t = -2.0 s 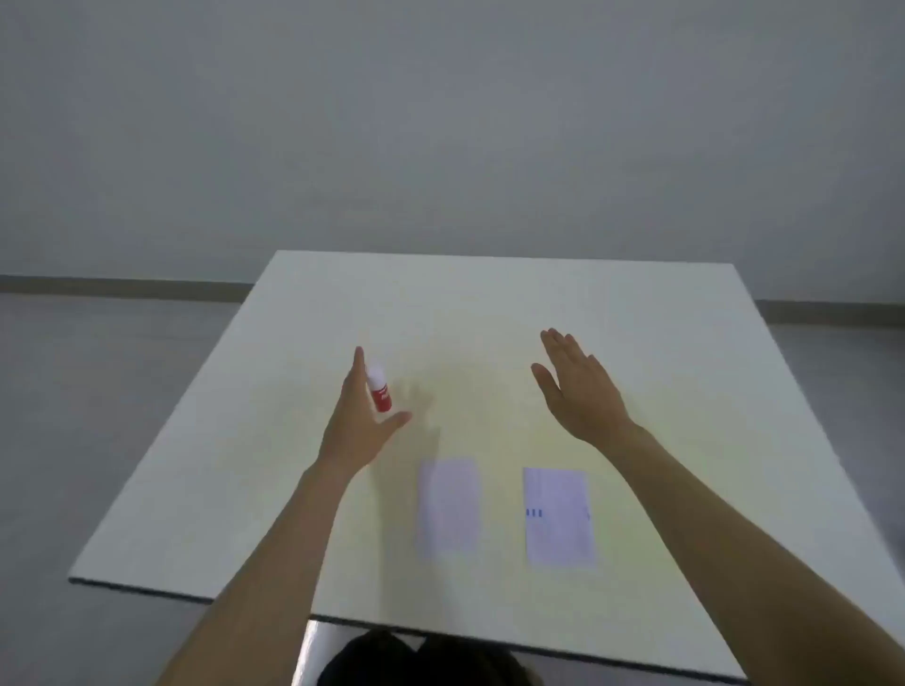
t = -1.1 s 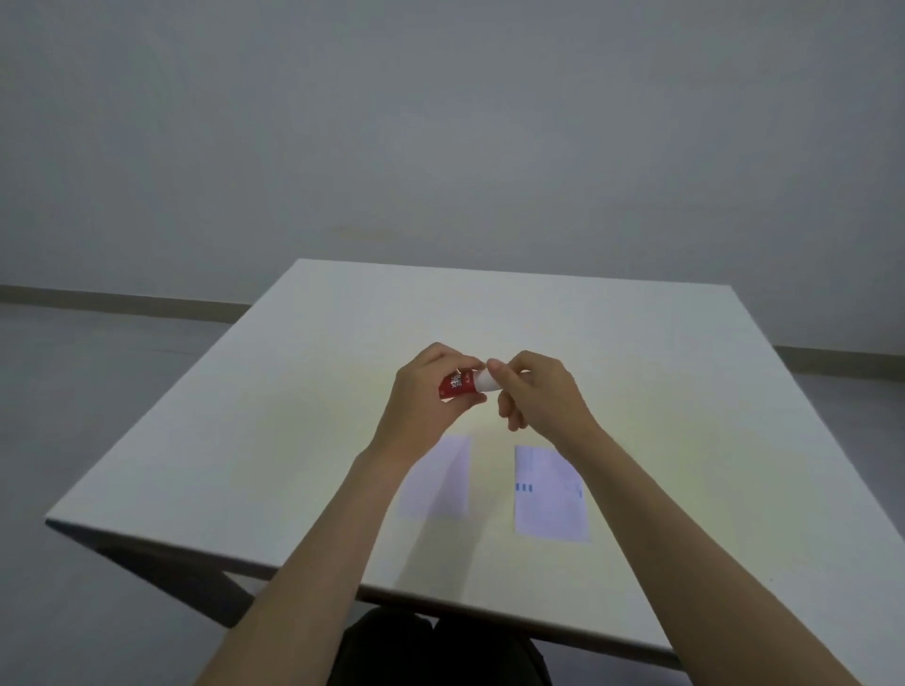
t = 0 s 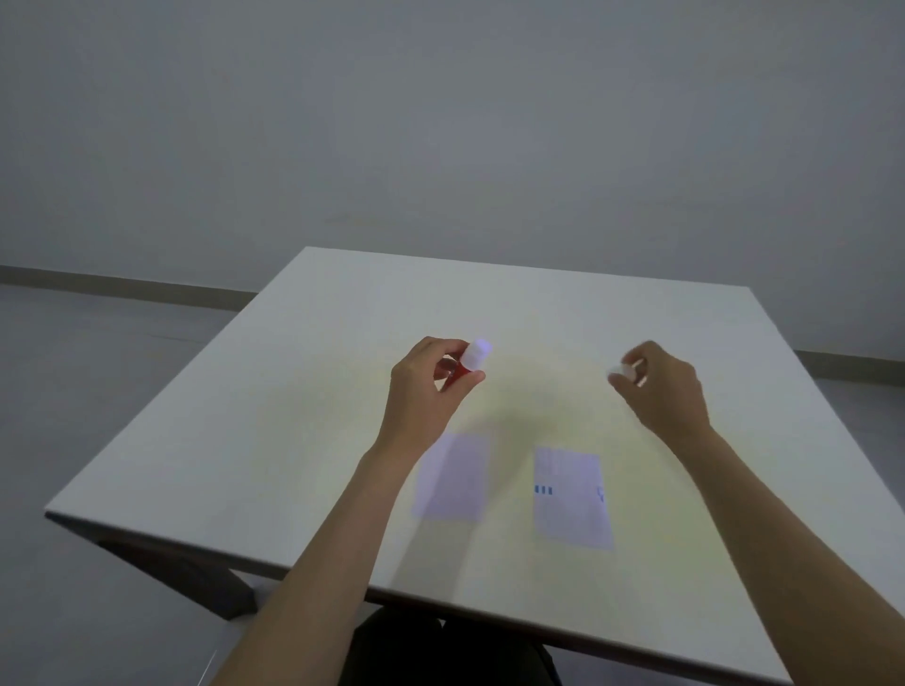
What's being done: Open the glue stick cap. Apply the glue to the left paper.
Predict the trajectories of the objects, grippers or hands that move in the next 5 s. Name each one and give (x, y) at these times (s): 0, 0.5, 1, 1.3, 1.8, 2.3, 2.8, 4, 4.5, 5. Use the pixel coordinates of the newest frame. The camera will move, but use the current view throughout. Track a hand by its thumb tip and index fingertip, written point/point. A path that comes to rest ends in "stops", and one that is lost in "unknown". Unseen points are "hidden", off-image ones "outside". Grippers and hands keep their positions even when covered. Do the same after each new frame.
red and white glue stick: (465, 364) (455, 368) (458, 370) (460, 370) (498, 389) (478, 401) (458, 408) (438, 438) (474, 456) (442, 433)
white glue stick cap: (625, 372) (628, 391) (632, 411) stops
left hand: (478, 368)/(478, 354) (453, 353)/(462, 346) (445, 344)/(455, 345) (442, 344)/(455, 343) (427, 491)/(429, 420) (432, 490)/(439, 418) (434, 491)/(442, 416) (433, 499)/(451, 435) (432, 497)/(439, 423) (432, 498)/(448, 430)
right hand: (617, 371)/(627, 365) (570, 392)/(608, 343) (464, 399)/(471, 391) (469, 397)/(470, 394) (509, 367)/(505, 378) (471, 397)/(480, 394) (449, 406)/(460, 402) (427, 437)/(438, 435) (460, 460)/(473, 456) (430, 432)/(443, 428)

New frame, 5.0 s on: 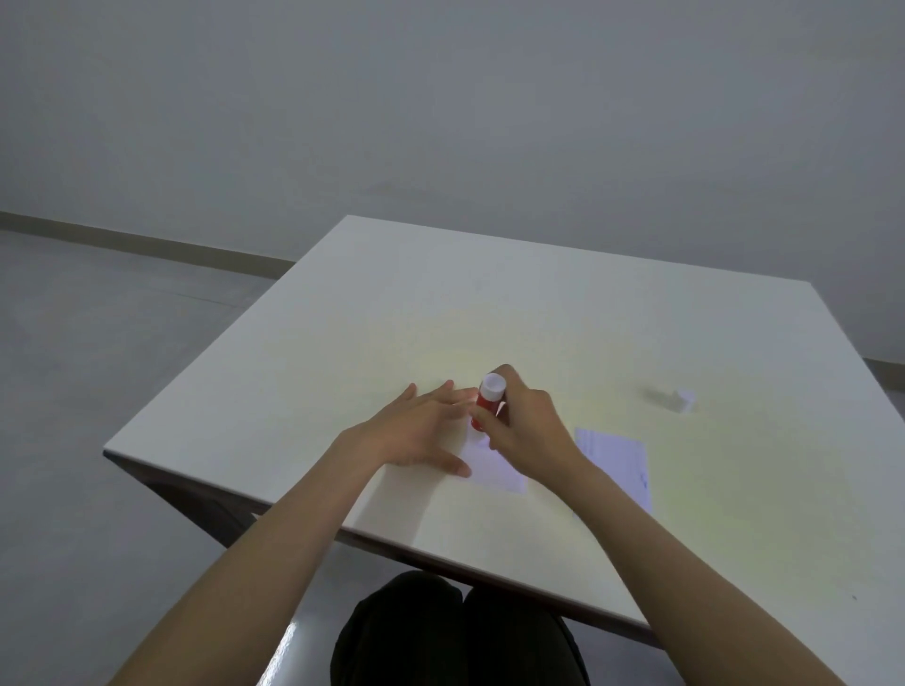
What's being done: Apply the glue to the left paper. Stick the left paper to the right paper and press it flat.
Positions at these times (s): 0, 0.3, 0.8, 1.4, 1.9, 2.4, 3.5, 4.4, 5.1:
red and white glue stick: (486, 406) (518, 414) (490, 390) (540, 388) (520, 423) (527, 449) (503, 377) (459, 337) (461, 337)
plain white paper slip: (493, 457) (493, 457) (493, 457) (493, 457) (493, 457) (493, 457) (493, 457) (500, 428) (592, 412)
left hand: (470, 470)/(487, 405) (470, 470)/(479, 397) (470, 469)/(484, 399) (471, 471)/(478, 399) (469, 470)/(478, 398) (471, 471)/(480, 400) (504, 382)/(503, 375) (461, 334)/(461, 338) (552, 429)/(558, 432)
right hand: (475, 404)/(489, 401) (504, 419)/(519, 415) (477, 393)/(492, 388) (532, 388)/(542, 385) (509, 429)/(521, 423) (515, 448)/(528, 446) (525, 428)/(532, 420) (492, 488)/(492, 499) (629, 433)/(623, 426)

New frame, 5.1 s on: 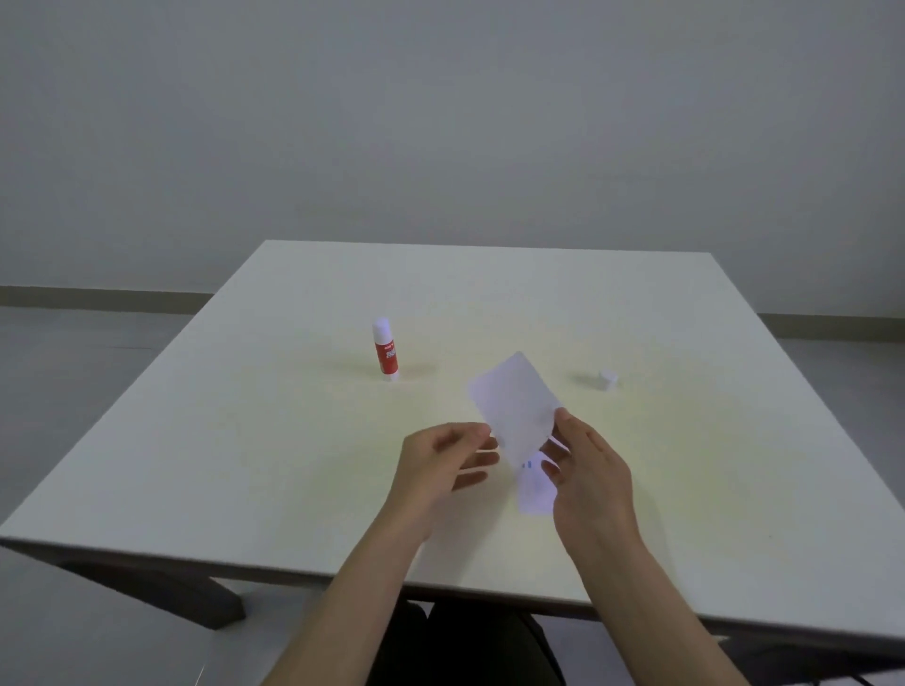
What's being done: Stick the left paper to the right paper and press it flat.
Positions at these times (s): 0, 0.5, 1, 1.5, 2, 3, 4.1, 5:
plain white paper slip: (515, 407) (566, 435) (565, 462) (567, 464) (570, 466) (578, 467) stops
left hand: (484, 430)/(490, 431) (523, 439)/(524, 444) (519, 463)/(518, 469) (515, 467)/(514, 471) (511, 471)/(510, 479) (534, 493)/(535, 428) (531, 491)/(530, 420) (533, 491)/(520, 402)
right hand: (553, 421)/(544, 416) (597, 441)/(587, 432) (591, 471)/(587, 443) (586, 468)/(584, 436) (587, 473)/(582, 437) (600, 516)/(583, 504) (586, 532)/(568, 504) (536, 486)/(530, 460)

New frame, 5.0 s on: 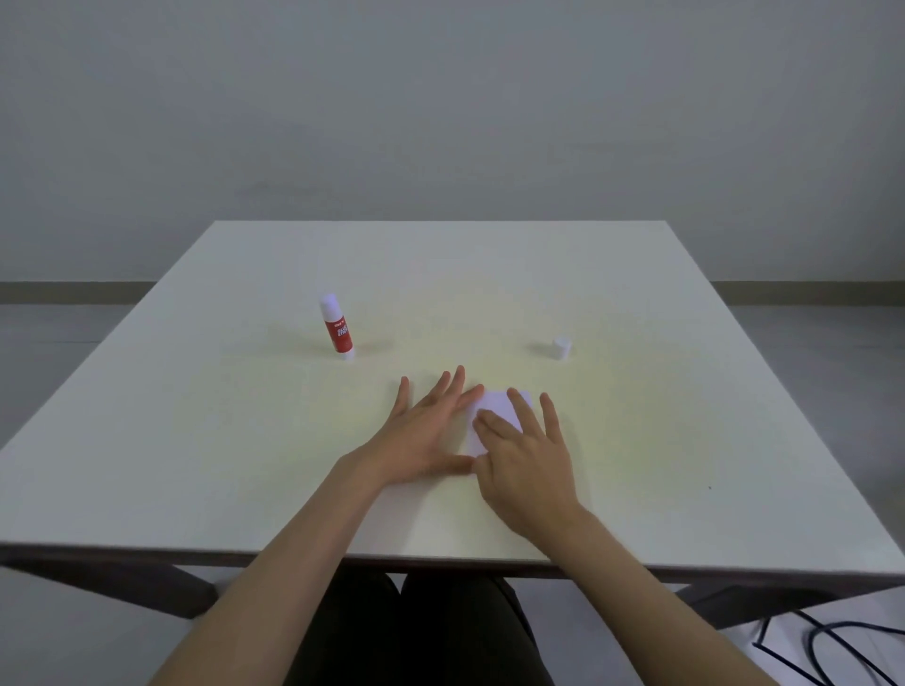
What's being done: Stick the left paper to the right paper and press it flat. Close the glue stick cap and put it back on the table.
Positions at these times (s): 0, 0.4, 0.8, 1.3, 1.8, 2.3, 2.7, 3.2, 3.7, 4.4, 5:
plain white paper slip: (498, 413) (498, 413) (498, 413) (498, 413) (498, 413) (498, 413) (498, 413) (451, 426) (415, 435) stops
left hand: (486, 459)/(473, 373) (487, 461)/(486, 386) (484, 459)/(484, 387) (483, 460)/(483, 388) (487, 460)/(486, 384) (483, 460)/(483, 387) (479, 460)/(481, 388) (440, 458)/(444, 386) (440, 459)/(444, 388) (438, 455)/(438, 387) (350, 339)/(292, 324)
right hand: (488, 454)/(484, 429) (512, 502)/(497, 477) (525, 452)/(513, 429) (553, 507)/(540, 475) (496, 430)/(493, 397) (565, 521)/(543, 483) (542, 492)/(520, 466) (498, 494)/(480, 463) (483, 435)/(474, 394) (500, 493)/(476, 483) (495, 471)/(476, 453)

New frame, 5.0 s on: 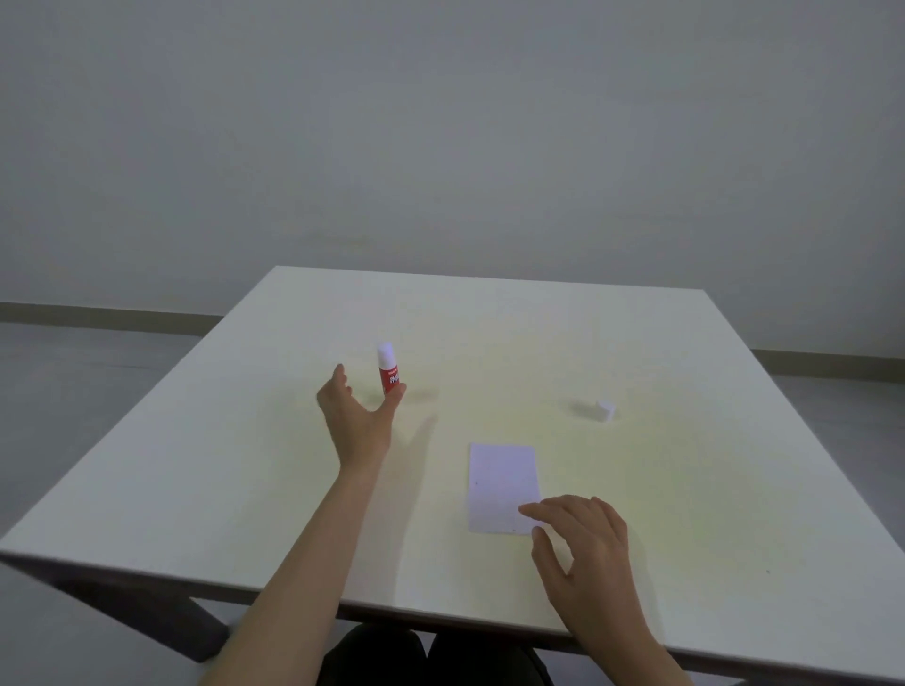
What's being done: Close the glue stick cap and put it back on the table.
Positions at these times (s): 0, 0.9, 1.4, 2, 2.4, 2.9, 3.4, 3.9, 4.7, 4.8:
red and white glue stick: (389, 372) (485, 417) (488, 431) (487, 438) (477, 440) (478, 435) (488, 431) (433, 400) (450, 424) (449, 425)
white glue stick cap: (605, 409) (605, 409) (605, 409) (605, 409) (605, 409) (605, 409) (605, 409) (598, 413) (500, 419) (488, 422)
left hand: (401, 387)/(347, 368) (500, 408)/(502, 403) (499, 423)/(504, 419) (499, 431)/(500, 427) (490, 432)/(493, 426) (489, 425)/(494, 417) (502, 423)/(500, 411) (448, 410)/(449, 381) (466, 434)/(467, 407) (464, 435)/(467, 409)
right hand: (542, 533)/(523, 513) (506, 449)/(480, 465) (491, 469)/(479, 481) (487, 483)/(475, 495) (480, 482)/(465, 491) (478, 472)/(462, 476) (473, 469)/(506, 476) (589, 416)/(586, 406) (495, 418)/(493, 405) (488, 422)/(486, 406)

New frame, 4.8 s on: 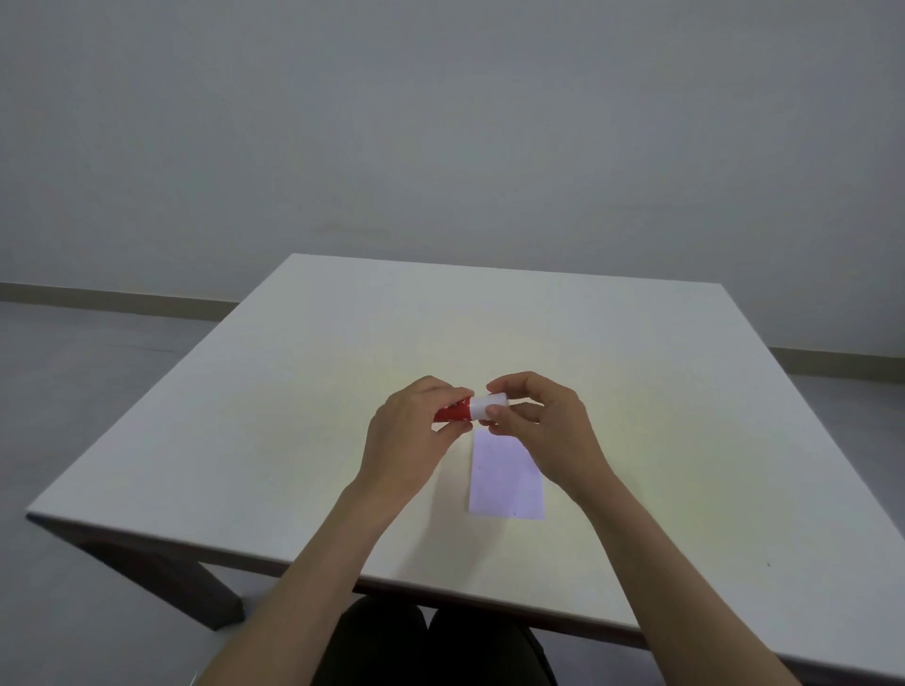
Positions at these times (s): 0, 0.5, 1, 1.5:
red and white glue stick: (454, 410) (455, 394) (422, 377) (422, 380)
white glue stick cap: (491, 406) (473, 376) (420, 354) (421, 360)
left hand: (468, 419)/(471, 393) (470, 404)/(465, 390) (432, 370)/(416, 370) (441, 378)/(410, 376)
right hand: (491, 406)/(489, 390) (495, 365)/(490, 374) (543, 409)/(531, 422) (532, 420)/(525, 423)

